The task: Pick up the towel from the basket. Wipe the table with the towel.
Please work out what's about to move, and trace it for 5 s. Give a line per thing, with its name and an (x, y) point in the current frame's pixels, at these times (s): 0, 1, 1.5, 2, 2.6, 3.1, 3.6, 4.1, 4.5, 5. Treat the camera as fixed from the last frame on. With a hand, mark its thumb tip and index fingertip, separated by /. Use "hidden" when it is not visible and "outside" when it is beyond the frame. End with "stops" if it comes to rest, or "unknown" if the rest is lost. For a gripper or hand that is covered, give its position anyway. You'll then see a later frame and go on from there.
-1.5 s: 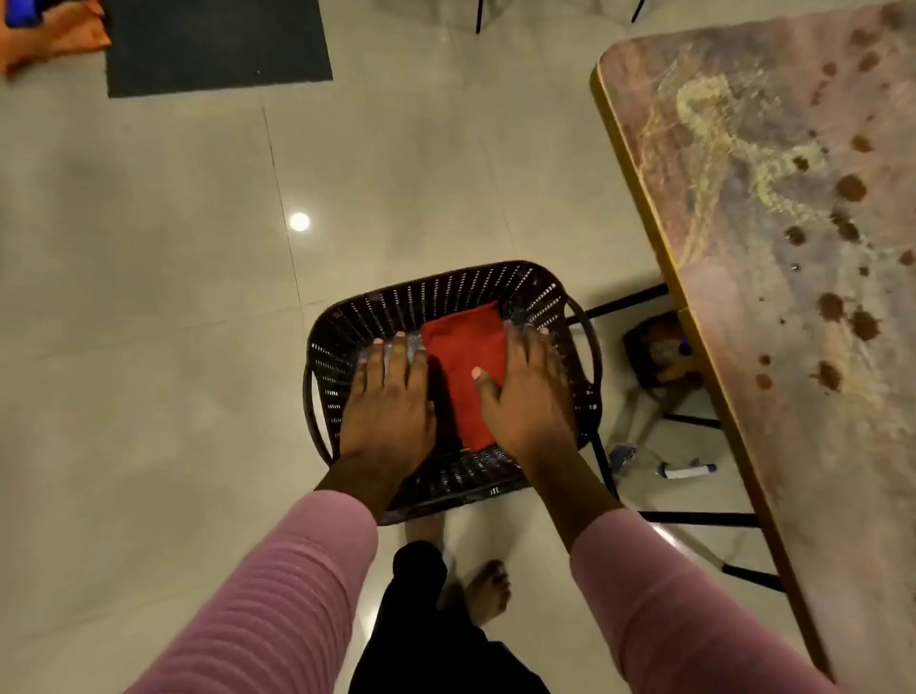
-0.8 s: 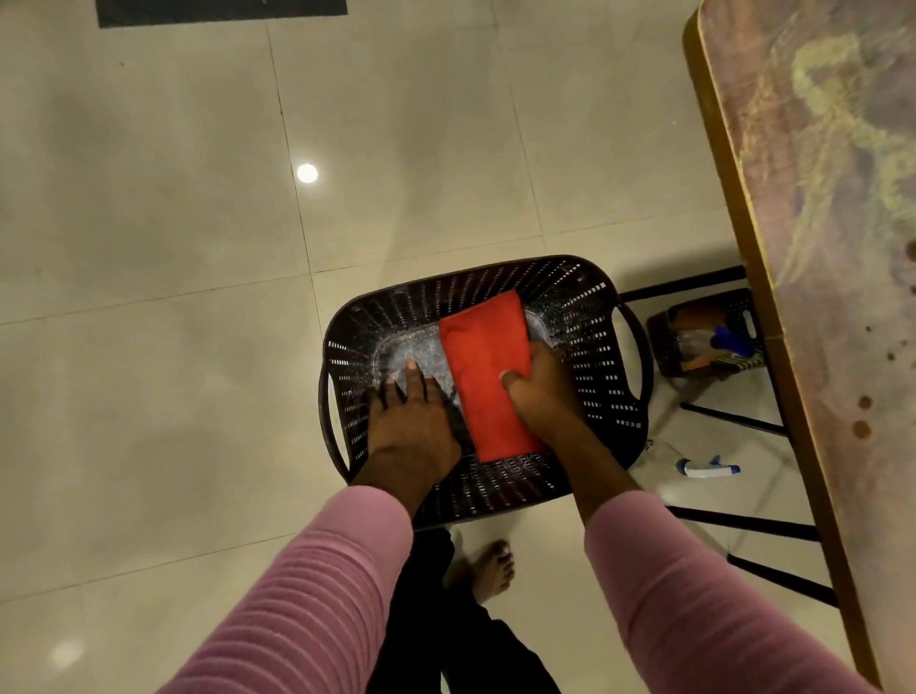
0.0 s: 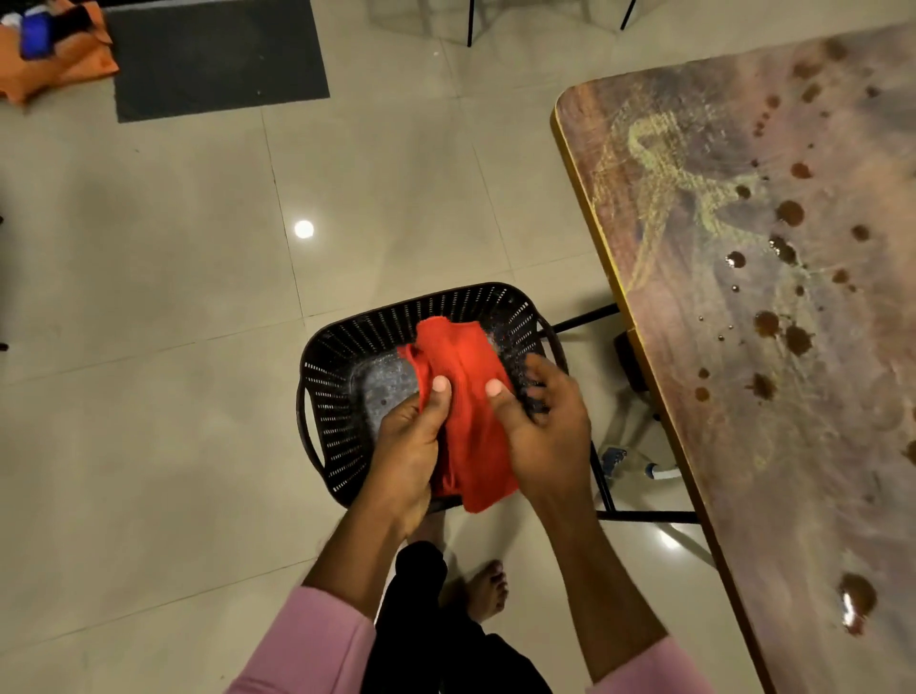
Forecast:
red towel: (467, 411) (594, 390) (677, 308) (756, 230) (725, 234) (688, 207) (646, 176) (640, 157) (680, 178) (717, 235)
left hand: (448, 377)/(479, 387) (564, 370)/(582, 333) unknown
right hand: (492, 381)/(515, 355) (694, 408)/(716, 388) unknown

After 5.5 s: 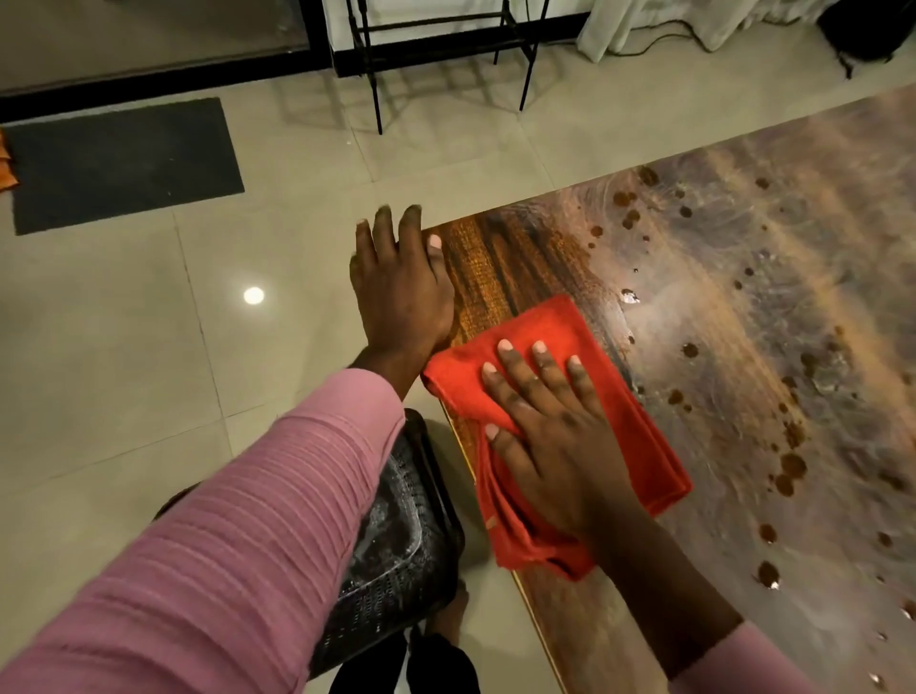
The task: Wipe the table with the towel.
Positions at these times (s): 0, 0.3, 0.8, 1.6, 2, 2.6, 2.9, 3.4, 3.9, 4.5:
red towel: (560, 434) (544, 482) (554, 519) (621, 580) (619, 636) (675, 652) (675, 659) (701, 667) outside outside
left hand: (428, 238)/(408, 209) (427, 243)/(413, 216) (437, 242)/(423, 216) (482, 374)/(448, 328) (477, 375)/(452, 329) (479, 381)/(443, 332) (486, 463)/(431, 428) (488, 470)/(435, 430) (487, 475)/(432, 435) (489, 478)/(436, 438)
right hand: (491, 421)/(485, 365) (473, 483)/(460, 421) (486, 525)/(470, 456) (542, 576)/(524, 504) (553, 643)/(532, 562) (601, 638)/(588, 555) (603, 676)/(574, 585) (635, 692)/(600, 599) outside/(594, 660) outside

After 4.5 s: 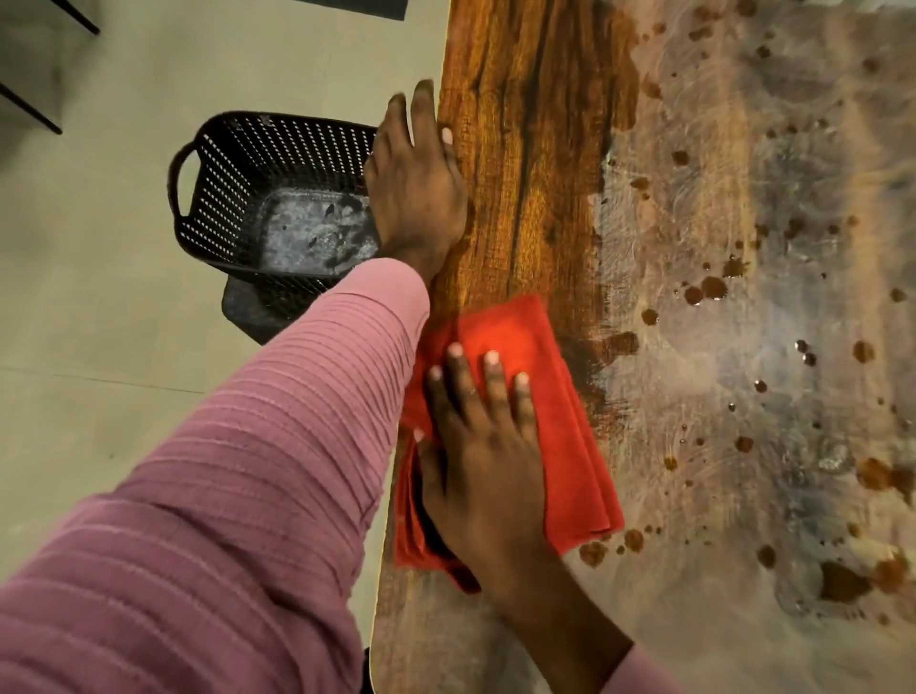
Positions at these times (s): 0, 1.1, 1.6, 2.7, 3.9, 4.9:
red towel: (505, 438) (541, 505) (510, 555) (491, 667) (681, 664) (651, 609)
left hand: (441, 136)/(417, 88) (427, 267)/(393, 225) (426, 268)/(395, 230) (422, 319)/(386, 273) (484, 511)/(450, 446) (484, 512)/(454, 446)
right hand: (428, 431)/(436, 368) (477, 490)/(489, 428) (441, 543)/(454, 474) outside/(429, 623) (620, 637)/(654, 573) (596, 558)/(632, 502)

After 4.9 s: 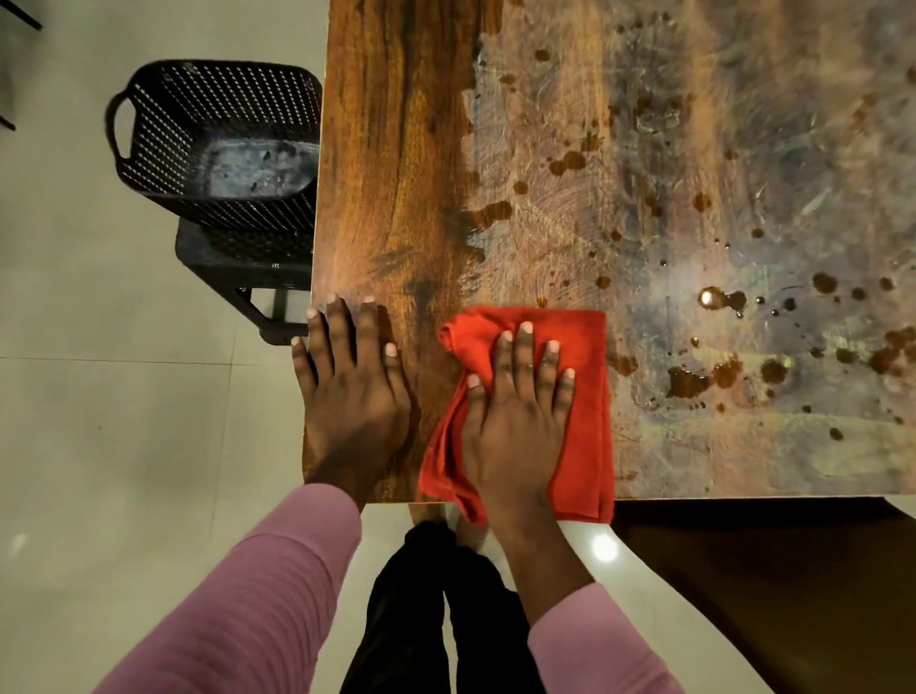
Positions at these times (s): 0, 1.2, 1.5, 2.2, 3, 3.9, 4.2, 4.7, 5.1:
red towel: (525, 412) (535, 332) (532, 314) (565, 283) (521, 221) (574, 184) (503, 170) (508, 142) (547, 143)
left hand: (383, 347)/(358, 301) (382, 351)/(357, 311) (381, 352)/(356, 306) (403, 203)/(391, 177) (396, 187)/(381, 140) (397, 181)/(379, 132) (395, 184)/(378, 142) (394, 184)/(379, 145) (401, 110)/(386, 80)
right hand: (477, 375)/(510, 335) (482, 298)/(508, 263) (488, 282)/(508, 247) (523, 238)/(549, 211) (473, 178)/(505, 146) (544, 136)/(578, 108) (452, 131)/(479, 98) (460, 99)/(491, 66) (510, 93)/(540, 68)

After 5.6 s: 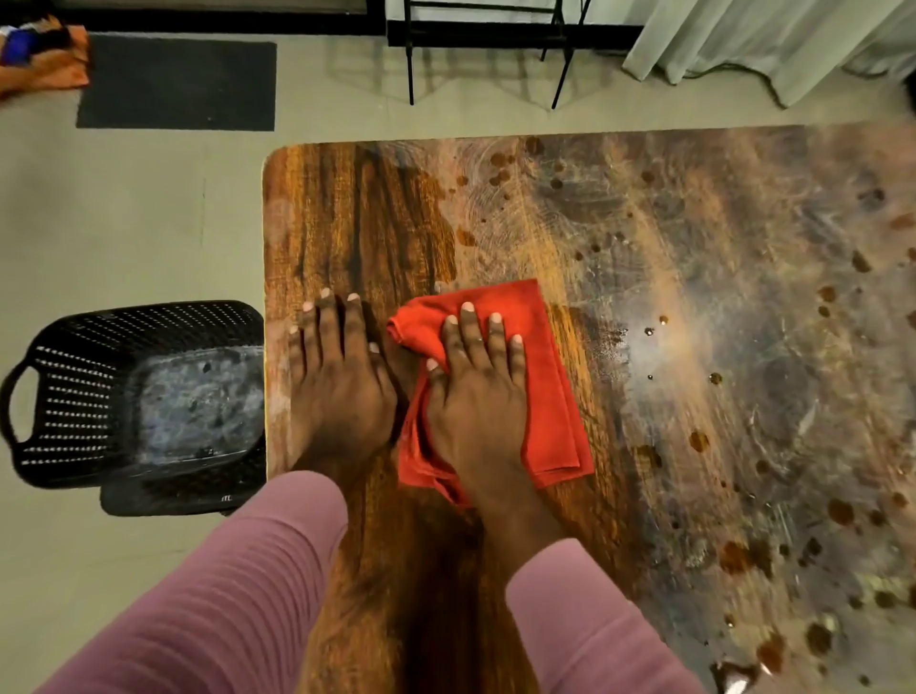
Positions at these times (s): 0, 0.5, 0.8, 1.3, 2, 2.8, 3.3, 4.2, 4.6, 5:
red towel: (491, 388) (474, 354) (519, 331) (528, 299) (484, 271) (490, 234) (428, 211) (528, 202) (555, 208) (595, 200)
left hand: (373, 346)/(345, 299) (370, 341)/(345, 296) (372, 346)/(346, 299) (372, 345)/(345, 297) (368, 334)/(341, 291) (357, 241)/(330, 200) (370, 246)/(329, 199) (356, 239)/(330, 195) (493, 245)/(466, 201) (512, 270)/(485, 216)
right hand: (437, 357)/(454, 316) (418, 326)/(435, 287) (468, 288)/(497, 253) (483, 256)/(511, 224) (428, 237)/(451, 201) (445, 195)/(463, 162) (377, 181)/(385, 144) (482, 170)/(496, 137) (507, 172)/(523, 139) (549, 165)/(567, 134)

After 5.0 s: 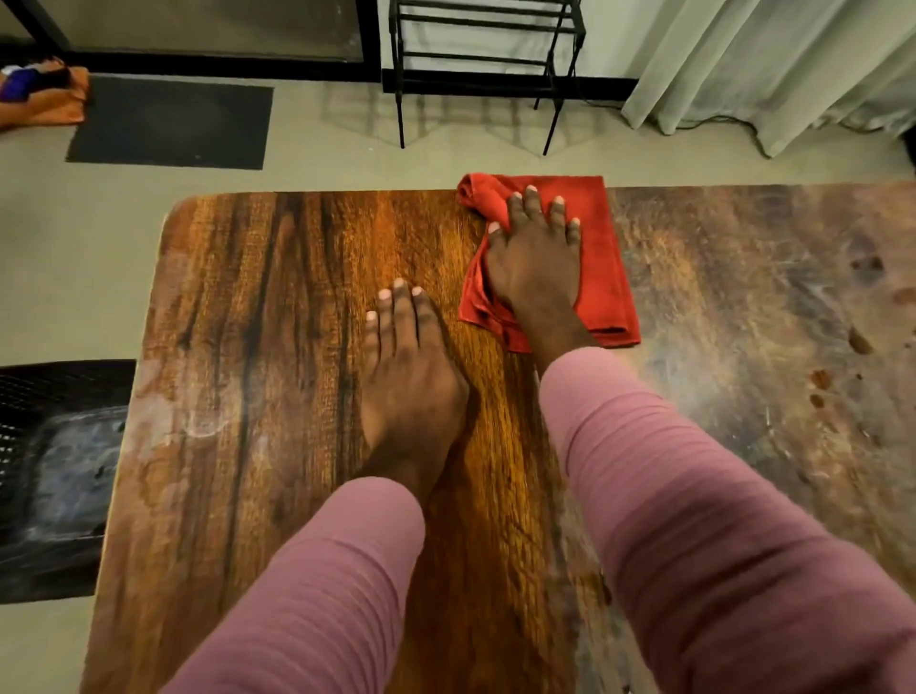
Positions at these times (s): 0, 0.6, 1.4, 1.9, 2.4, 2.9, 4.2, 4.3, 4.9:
red towel: (550, 262) (558, 258) (559, 276) (573, 375) (582, 402) (587, 392) (624, 649) (624, 651) outside
left hand: (439, 345)/(410, 281) (449, 350)/(421, 284) (441, 349)/(419, 285) (446, 353)/(420, 289) (443, 349)/(418, 286) (450, 436)/(428, 371) (449, 485)/(432, 414) (457, 507)/(447, 426) outside
right hand: (495, 223)/(519, 189) (508, 222)/(530, 188) (507, 240)/(527, 206) (517, 339)/(534, 296) (524, 373)/(542, 327) (531, 360)/(552, 315) (554, 613)/(575, 542) (557, 614)/(575, 538) outside/(577, 620)

